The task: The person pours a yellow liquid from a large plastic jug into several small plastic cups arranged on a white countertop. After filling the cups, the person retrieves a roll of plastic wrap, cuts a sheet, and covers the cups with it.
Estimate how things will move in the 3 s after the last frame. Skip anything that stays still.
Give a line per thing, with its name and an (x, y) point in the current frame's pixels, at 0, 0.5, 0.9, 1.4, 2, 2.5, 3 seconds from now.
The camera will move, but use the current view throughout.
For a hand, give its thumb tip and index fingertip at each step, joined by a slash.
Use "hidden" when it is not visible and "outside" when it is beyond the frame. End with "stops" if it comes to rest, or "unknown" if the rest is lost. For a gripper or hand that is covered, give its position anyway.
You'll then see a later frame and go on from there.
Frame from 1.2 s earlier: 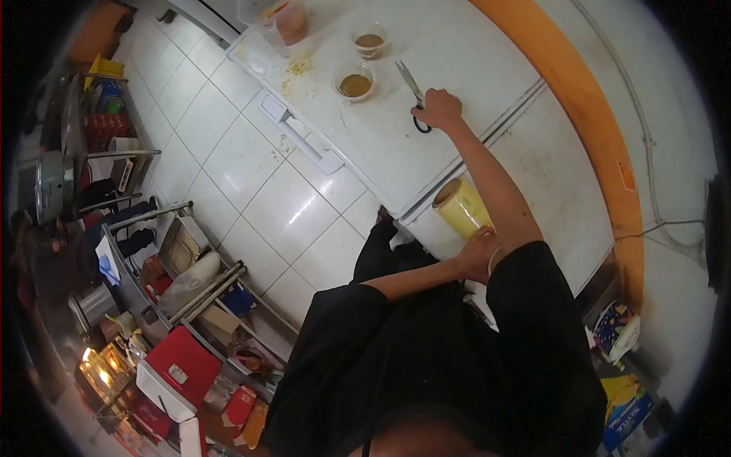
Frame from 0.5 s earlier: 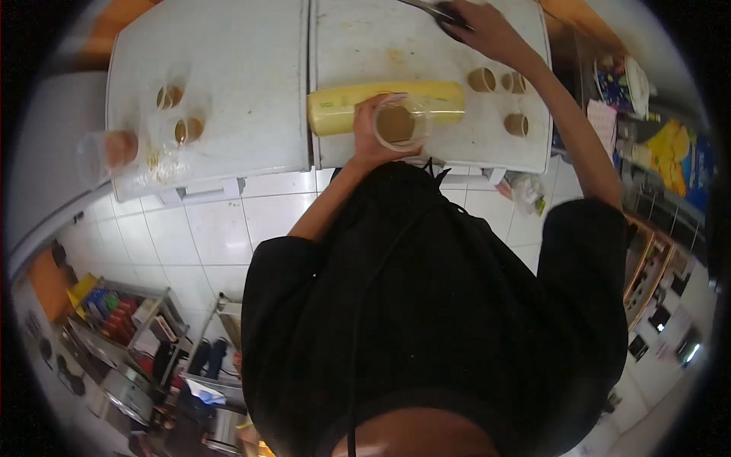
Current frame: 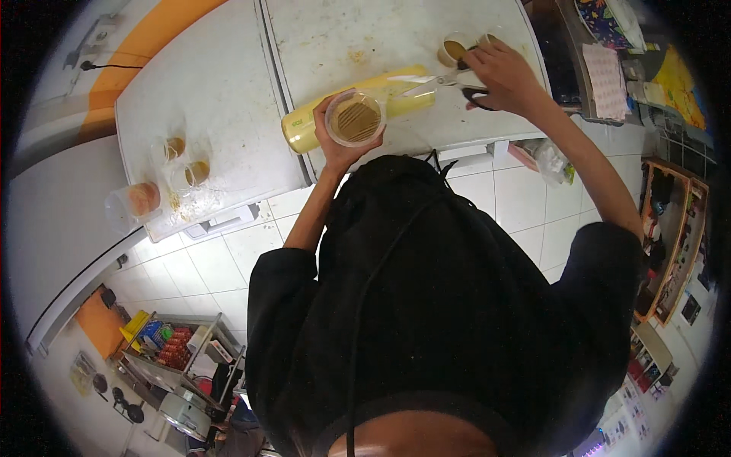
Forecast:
black-handled scissors: (455, 80) (403, 85) (385, 89) (348, 113) (330, 55) (319, 51) (319, 51)
small clear plastic cup of yellow liquid: (355, 119) (351, 117) (340, 114) (297, 104) (219, 120) (230, 111) (213, 134)
yellow roll of plastic wrap: (361, 106) (361, 106) (361, 106) (361, 106) (361, 106) (361, 106) (375, 129)
left hand: (385, 130)/(340, 97) (382, 127)/(333, 96) (373, 125)/(321, 92) (340, 107)/(273, 80) (249, 106)/(191, 117) (259, 104)/(196, 107) (233, 115)/(200, 136)
right hand: (476, 97)/(469, 59) (432, 94)/(425, 67) (401, 103)/(392, 76) (355, 124)/(351, 109) (340, 63)/(351, 54) (256, 82)/(243, 82) (426, 101)/(444, 83)

